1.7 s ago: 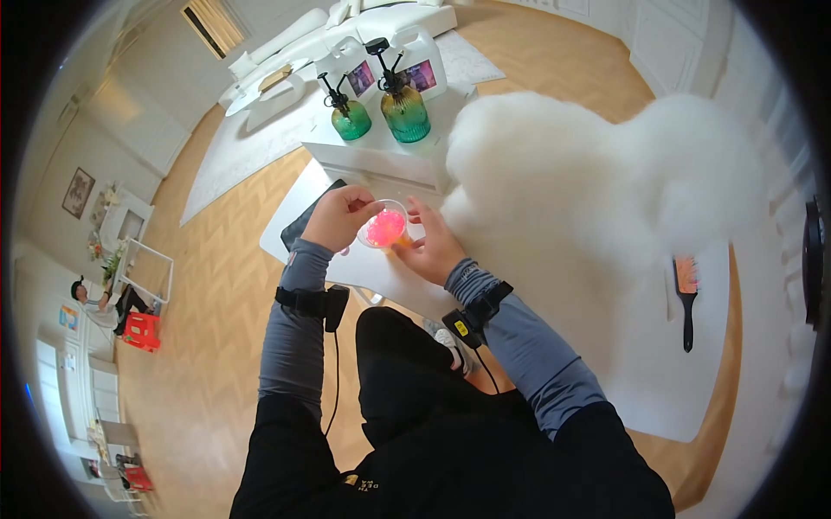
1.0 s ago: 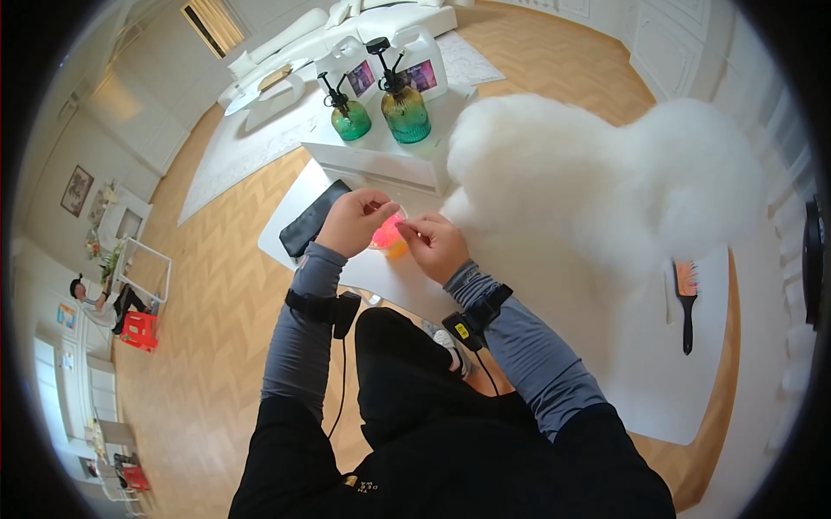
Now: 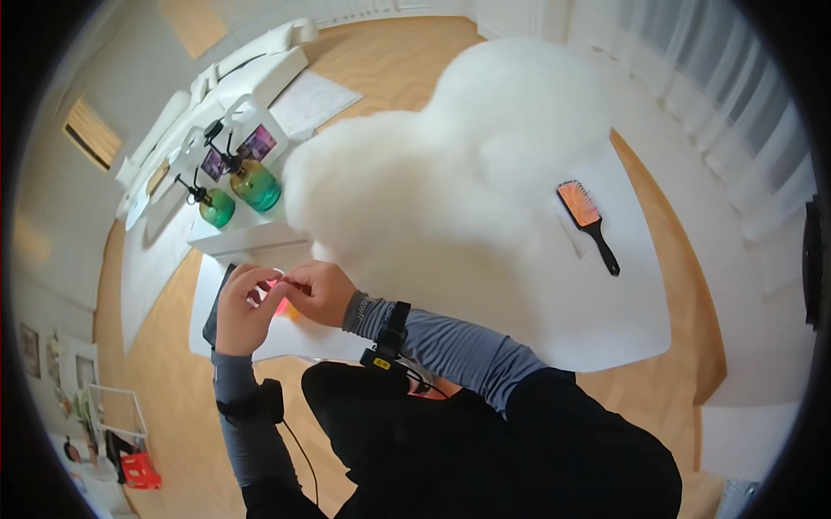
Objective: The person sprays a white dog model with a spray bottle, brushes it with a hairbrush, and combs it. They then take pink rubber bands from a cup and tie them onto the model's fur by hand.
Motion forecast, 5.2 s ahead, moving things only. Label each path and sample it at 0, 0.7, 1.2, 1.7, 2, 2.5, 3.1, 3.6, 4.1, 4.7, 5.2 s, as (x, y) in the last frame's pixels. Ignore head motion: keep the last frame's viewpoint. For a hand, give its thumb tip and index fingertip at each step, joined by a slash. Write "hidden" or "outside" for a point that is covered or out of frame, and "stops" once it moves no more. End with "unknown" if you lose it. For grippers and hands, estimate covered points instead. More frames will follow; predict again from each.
small pink rubber band: hidden (366, 257) (441, 259) (483, 249) (512, 242) (524, 224) hidden hidden hidden hidden (517, 141)
left hand: (277, 286)/(276, 279) (356, 264)/(355, 258) (412, 250)/(417, 258) (487, 277)/(485, 264) (485, 249)/(481, 245) (476, 224)/(475, 221) (493, 225)/(481, 221) (481, 225)/(469, 195) (462, 211)/(440, 160) (460, 131)/(446, 111) (482, 144)/(475, 133)
right hand: (284, 288)/(286, 290) (376, 265)/(379, 263) (462, 261)/(467, 259) (531, 268)/(525, 260) (568, 254)/(563, 255) (565, 241)/(576, 234) (547, 206)/(578, 204) (554, 222)/(568, 200) (546, 204)/(583, 209) (558, 135)/(575, 167) (550, 146)/(559, 152)

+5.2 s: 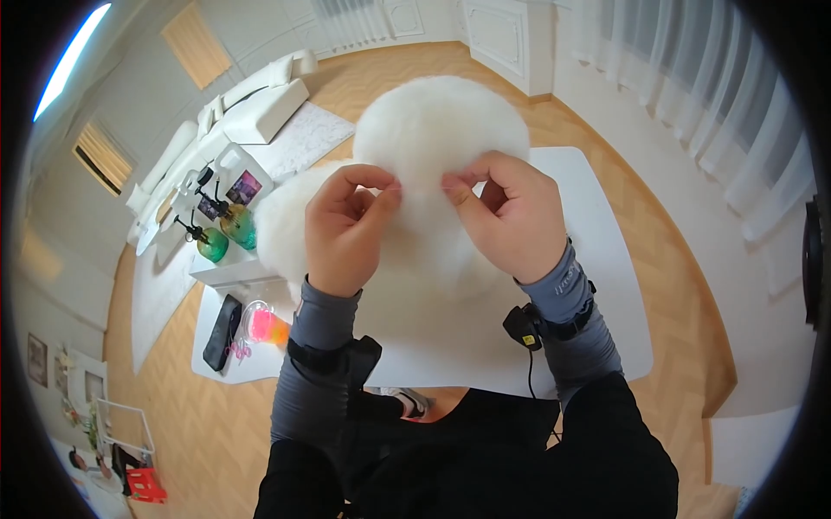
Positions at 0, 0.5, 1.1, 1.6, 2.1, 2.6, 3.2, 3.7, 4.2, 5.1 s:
left hand: (393, 192)/(387, 183) (394, 203)/(386, 193) (370, 179)/(372, 174) (390, 214)/(382, 214) (382, 210)/(377, 196) (398, 217)/(401, 206) (410, 217)/(403, 181) (390, 220)/(394, 209) (361, 235)/(353, 201) (280, 276)/(263, 260)
right hand: (451, 187)/(466, 189) (451, 202)/(460, 195) (469, 178)/(477, 182) (447, 198)/(453, 190) (456, 212)/(455, 177) (436, 228)/(424, 178) (447, 204)/(441, 182) (452, 212)/(445, 188) (473, 248)/(465, 234) (468, 258)/(475, 236)

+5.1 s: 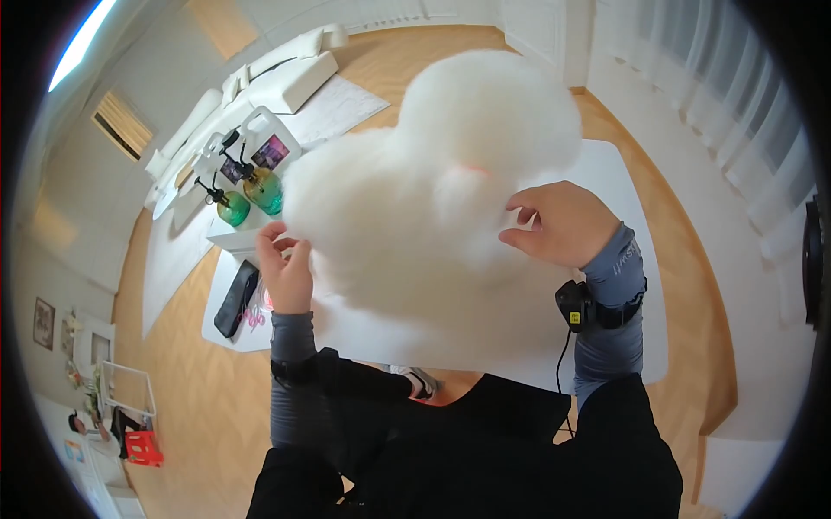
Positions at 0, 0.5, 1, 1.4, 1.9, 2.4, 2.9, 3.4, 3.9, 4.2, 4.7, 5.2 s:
white fluffy dog model: (418, 188) (427, 172) (425, 165) (404, 174) (384, 177) (380, 175) (399, 173) (404, 185) (395, 181) (382, 193) (352, 208) (361, 193)
left hand: (305, 243)/(288, 226) (356, 266)/(353, 243) (385, 301)/(381, 270) (431, 307)/(427, 270) (441, 318)/(435, 290) (388, 284)/(386, 244) (472, 278)/(475, 248) (347, 219)/(335, 195) (376, 254)/(380, 241) (372, 276)/(372, 263) (356, 294)/(346, 263) (275, 292)/(273, 286)
right hand: (509, 240)/(516, 219) (496, 231)/(521, 207) (487, 192)/(494, 170) (428, 289)/(437, 219) (414, 277)/(432, 178) (441, 257)/(418, 200) (470, 224)/(450, 170) (473, 225)/(454, 169) (516, 184)/(506, 146) (517, 160)/(516, 120) (354, 229)/(335, 216) (268, 297)/(258, 290)

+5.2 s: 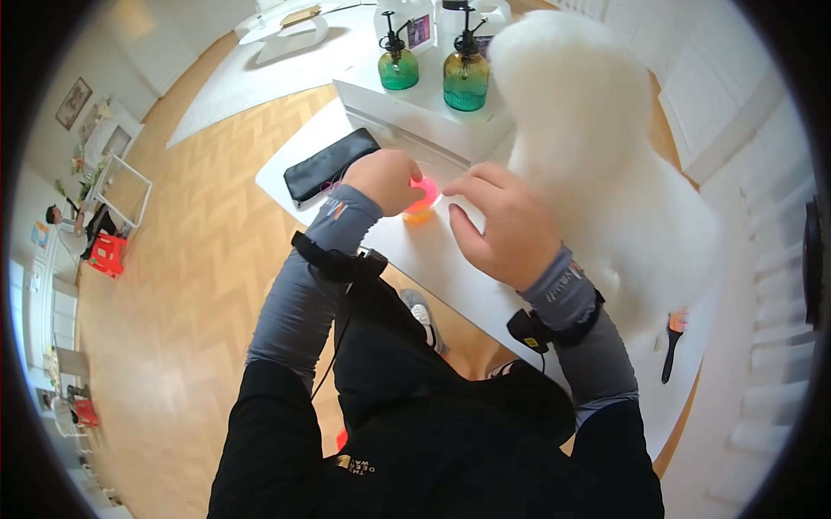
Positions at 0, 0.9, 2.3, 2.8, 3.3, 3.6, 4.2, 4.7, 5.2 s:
small pink rubber band: hidden hidden hidden hidden (453, 179) (469, 180) (484, 188) (513, 194) (567, 225)
left hand: (418, 190)/(413, 181) (411, 164)/(411, 165) (413, 186)/(409, 180) (414, 185)/(411, 174) (447, 188)/(453, 170) (457, 191)/(466, 170) (463, 198)/(475, 175) (486, 195)/(496, 187) (523, 209)/(521, 205)
right hand: (465, 208)/(457, 192) (429, 179)/(429, 164) (460, 202)/(457, 188) (462, 204)/(460, 187) (468, 188)/(464, 178) (485, 185)/(480, 184) (505, 191)/(499, 193) (540, 206)/(538, 209) (600, 241)/(591, 249)

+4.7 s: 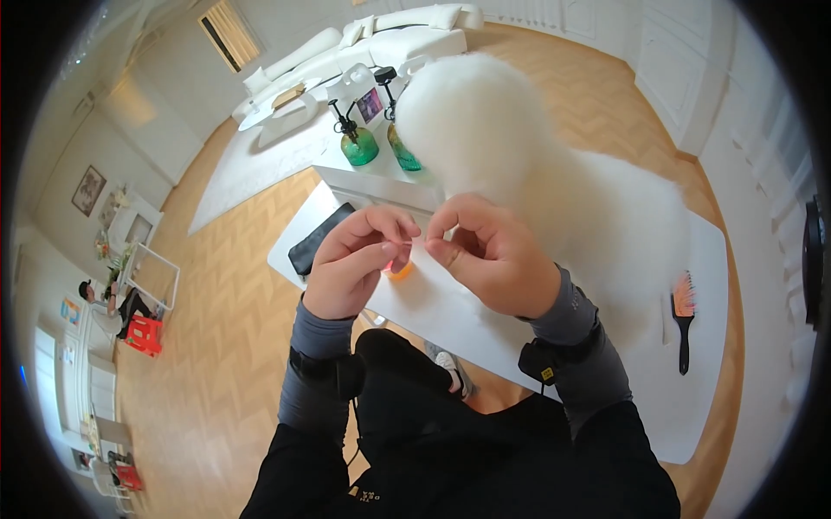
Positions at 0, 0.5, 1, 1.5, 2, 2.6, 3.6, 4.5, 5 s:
small pink rubber band: (413, 243) (445, 258) (474, 246) hidden hidden (496, 176) hidden hidden (482, 155)
left hand: (395, 249)/(399, 241) (406, 255)/(405, 253) (451, 229)/(433, 192) (466, 208)/(441, 180) (464, 197)/(440, 161) (454, 192)/(453, 169) (438, 209)/(435, 201) (426, 148)/(425, 149) (435, 148)/(434, 154)
right hand: (437, 247)/(438, 249) (474, 263)/(473, 272) (511, 254)/(515, 250) (507, 208)/(515, 199) (500, 204)/(497, 184) (520, 168)/(532, 185) (534, 157)/(535, 204) (531, 152)/(533, 191) (528, 163)/(521, 182)

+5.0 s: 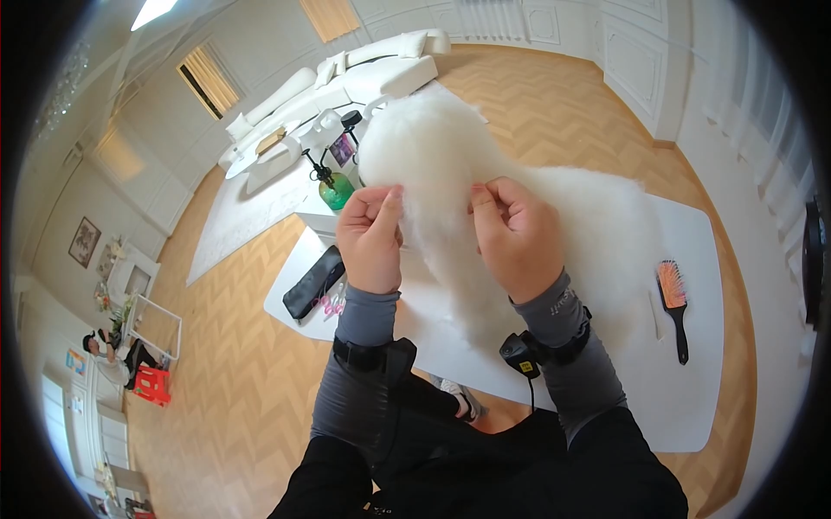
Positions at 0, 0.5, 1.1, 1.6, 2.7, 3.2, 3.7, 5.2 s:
white fluffy dog model: (509, 174) (509, 174) (509, 174) (509, 174) (509, 174) (509, 174) (509, 174) (489, 215)
left hand: (393, 192)/(393, 196) (405, 198)/(409, 200) (386, 205)/(391, 198) (451, 218)/(418, 193) (411, 217)/(416, 213) (406, 244)/(403, 234) (381, 251)/(367, 220) (487, 314)/(485, 287)
right hand: (477, 193)/(475, 211) (460, 202)/(465, 205) (490, 198)/(491, 193) (510, 194)/(522, 168) (461, 216)/(446, 195) (469, 208)/(463, 190) (484, 210)/(468, 183) (520, 194)/(535, 187)

